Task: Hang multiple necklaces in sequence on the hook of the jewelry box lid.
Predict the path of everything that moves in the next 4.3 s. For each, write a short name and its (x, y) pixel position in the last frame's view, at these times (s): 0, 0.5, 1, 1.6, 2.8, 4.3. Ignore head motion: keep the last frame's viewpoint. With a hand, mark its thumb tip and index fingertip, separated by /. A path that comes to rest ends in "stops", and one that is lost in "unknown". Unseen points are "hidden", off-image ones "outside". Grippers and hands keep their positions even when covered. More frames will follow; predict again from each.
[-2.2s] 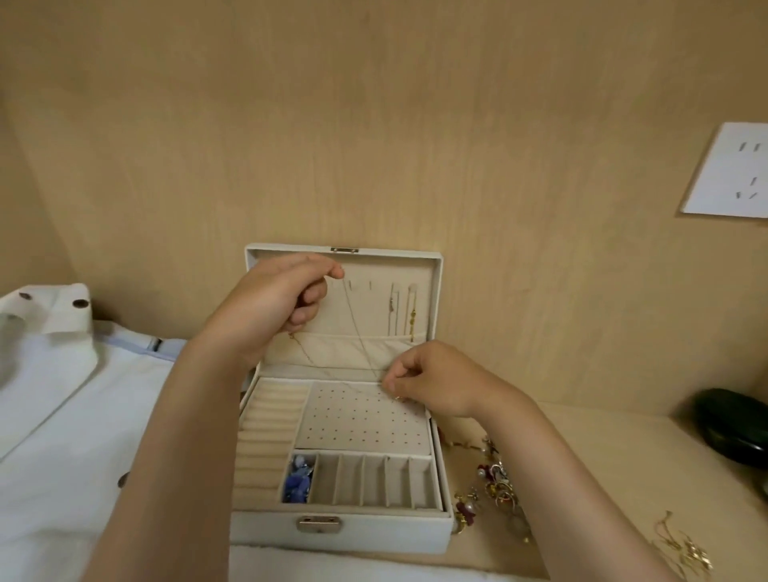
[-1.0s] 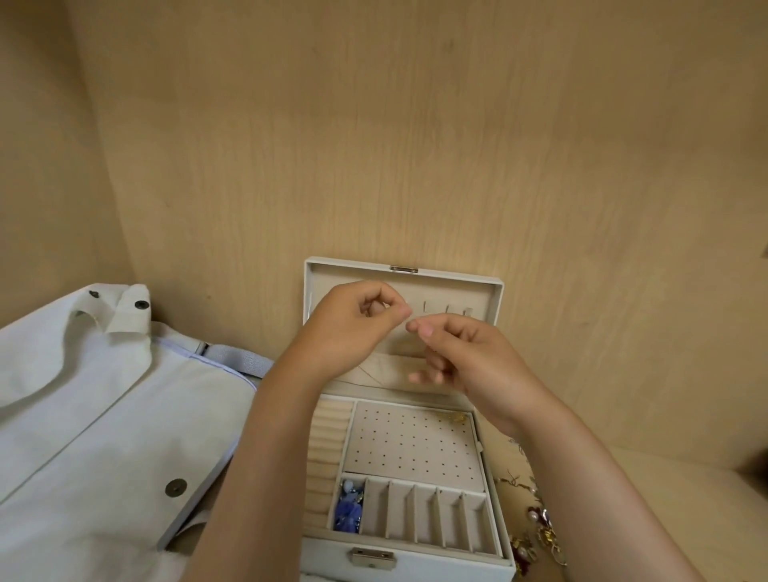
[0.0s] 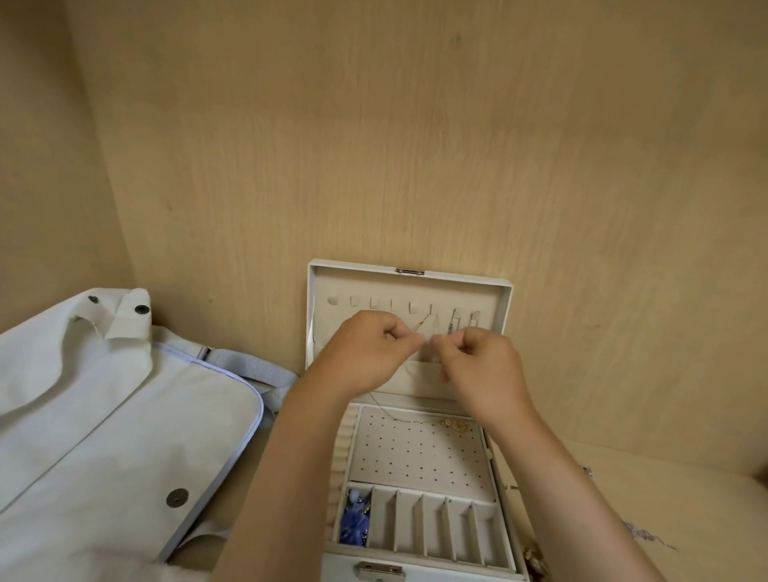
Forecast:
gold necklace with round pendant: (425, 322) (438, 330) (440, 334) (433, 340) (430, 327) (433, 335)
left hand: (422, 332)/(413, 349) (422, 383)/(430, 393) (448, 375)/(451, 395) (412, 369)/(440, 355) (410, 369)/(415, 355) outside
right hand: (439, 335)/(437, 357) (427, 348)/(419, 358) (439, 347)/(438, 361) (427, 387)/(426, 400) (423, 365)/(410, 360) outside

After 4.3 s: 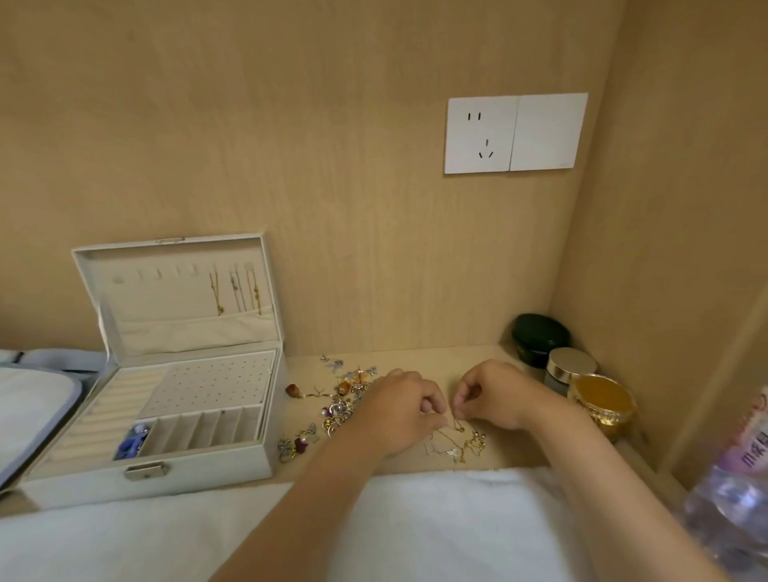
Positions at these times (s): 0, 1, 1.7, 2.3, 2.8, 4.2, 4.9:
gold necklace with small charms: (466, 437) (420, 348) (381, 310) (224, 281) (179, 312) (196, 286) (198, 291)
left hand: (450, 417)/(446, 409) (410, 339)/(414, 346) (368, 303)/(376, 311) (199, 266)/(204, 280) (172, 285)/(180, 297) (176, 292)/(180, 305) (179, 324)/(191, 311)
right hand: (455, 414)/(455, 416) (432, 337)/(423, 346) (383, 316)/(388, 327) (238, 271)/(234, 278) (178, 296)/(169, 308) (196, 298)/(192, 318) (186, 307)/(184, 319)

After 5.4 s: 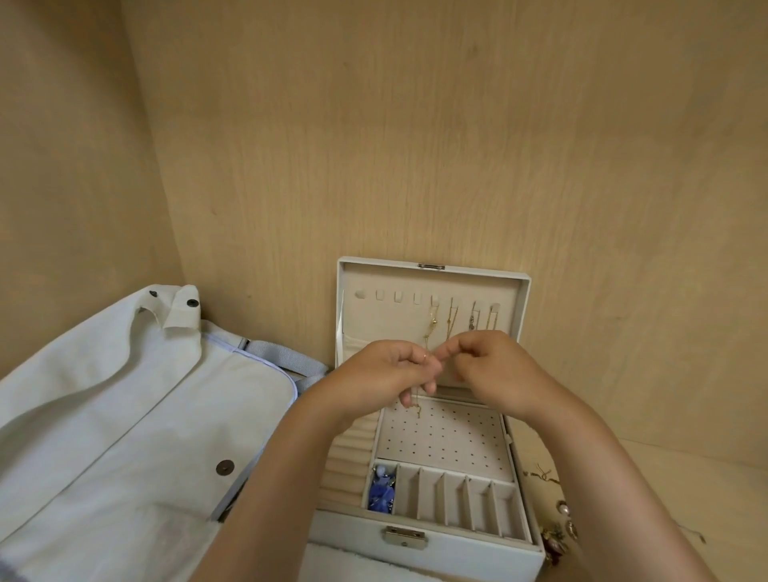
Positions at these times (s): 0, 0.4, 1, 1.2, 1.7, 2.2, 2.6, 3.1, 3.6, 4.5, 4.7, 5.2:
thin silver necklace with beads: (692, 532) (692, 532) (692, 532) (692, 532) (692, 532) (692, 532) (683, 520) (668, 519) (698, 479) (678, 441) (677, 448) (705, 442)
left hand: (434, 370)/(443, 374) (415, 379)/(443, 358) (405, 360)/(419, 339) (402, 361)/(416, 346) (411, 355)/(417, 340) (557, 409)/(566, 401) (670, 516)/(675, 514) (658, 519)/(658, 500) (693, 477)/(679, 460) (667, 421)/(673, 410) (668, 427)/(680, 427) (676, 409)/(695, 412)
right hand: (449, 357)/(429, 362) (410, 388)/(413, 408) (433, 318)/(428, 334) (428, 317)/(420, 330) (432, 363)/(415, 359) (609, 432)/(596, 424) (691, 533)/(700, 533) (688, 508)/(701, 529) (697, 441)/(712, 471) (678, 455)/(662, 438) (688, 438)/(678, 441) (694, 429)/(706, 434)

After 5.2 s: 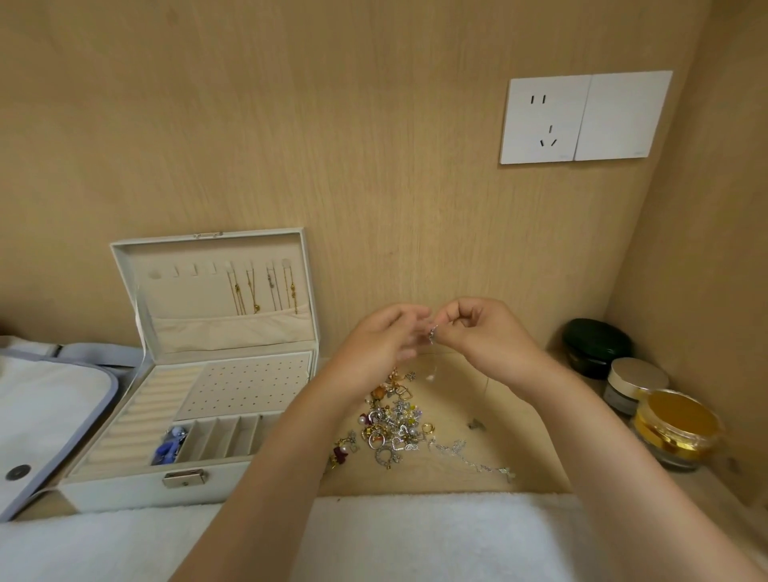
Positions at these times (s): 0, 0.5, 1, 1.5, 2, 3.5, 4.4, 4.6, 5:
thin silver necklace with beads: (432, 337) (433, 320) (348, 272) (214, 282) (177, 271) (163, 284) (186, 268) (194, 271) (184, 284)
left hand: (413, 317)/(432, 316) (410, 326)/(412, 352) (324, 268)/(343, 276) (204, 284)/(213, 291) (171, 276)/(169, 297) (153, 267)/(165, 285) (183, 272)/(181, 305) (187, 276)/(195, 302) (195, 315)/(204, 330)
right hand: (431, 330)/(433, 331) (437, 318)/(464, 340) (385, 284)/(360, 288) (243, 269)/(232, 287) (207, 257)/(208, 264) (194, 283)/(197, 294) (221, 257)/(220, 261) (225, 270)/(225, 266) (190, 297)/(194, 330)

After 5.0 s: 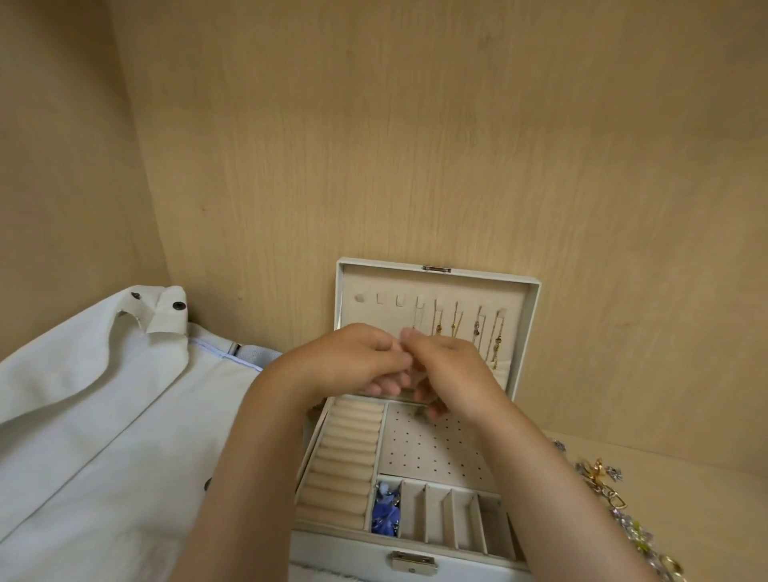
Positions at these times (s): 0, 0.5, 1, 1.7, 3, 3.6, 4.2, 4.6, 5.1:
thin silver necklace with beads: (418, 322) (420, 340) (426, 320) (419, 321) (415, 326) stops
silver necklace with pale pendant: hidden hidden hidden hidden outside outside outside (737, 488) (712, 429)
left hand: (411, 355)/(414, 372) (388, 358)/(402, 346) (388, 364)/(394, 351) (396, 364)/(399, 354) outside outside/(713, 552) (754, 546)/(756, 568) (717, 465)/(706, 500) (691, 377)/(690, 398)
right hand: (408, 333)/(401, 369) (417, 372)/(425, 395) (423, 320)/(423, 342) (414, 358)/(403, 355) outside (728, 555)/outside (721, 488)/(714, 495) (754, 501)/(725, 512) (695, 447)/(702, 474)

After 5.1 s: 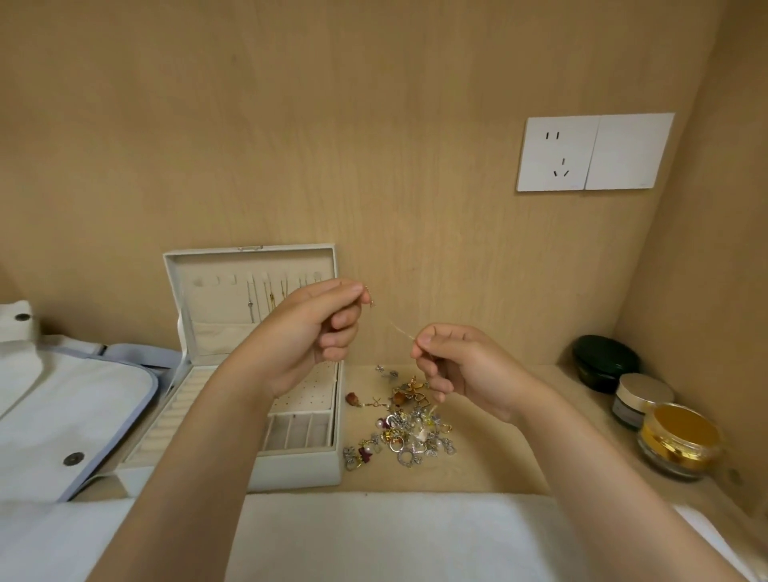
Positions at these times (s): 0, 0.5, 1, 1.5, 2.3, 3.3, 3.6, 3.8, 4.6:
silver necklace with pale pendant: (394, 324) (279, 306) (211, 294) (208, 275) (218, 294) (213, 311) (212, 315) (214, 317) (225, 298)
left hand: (362, 291)/(367, 305) (271, 241)/(280, 257) (204, 290)/(205, 304) (199, 276)/(194, 303) (223, 318)/(226, 333) (210, 324)/(228, 327) (210, 329)/(230, 320) (206, 329)/(224, 318) (209, 337)/(222, 324)
right hand: (415, 342)/(413, 358) (297, 277)/(271, 296) (225, 290)/(229, 298) (230, 263)/(231, 269) (223, 304)/(216, 327) (229, 352)/(215, 354) (211, 344)/(214, 360) (224, 320)/(221, 338) (229, 323)/(221, 328)

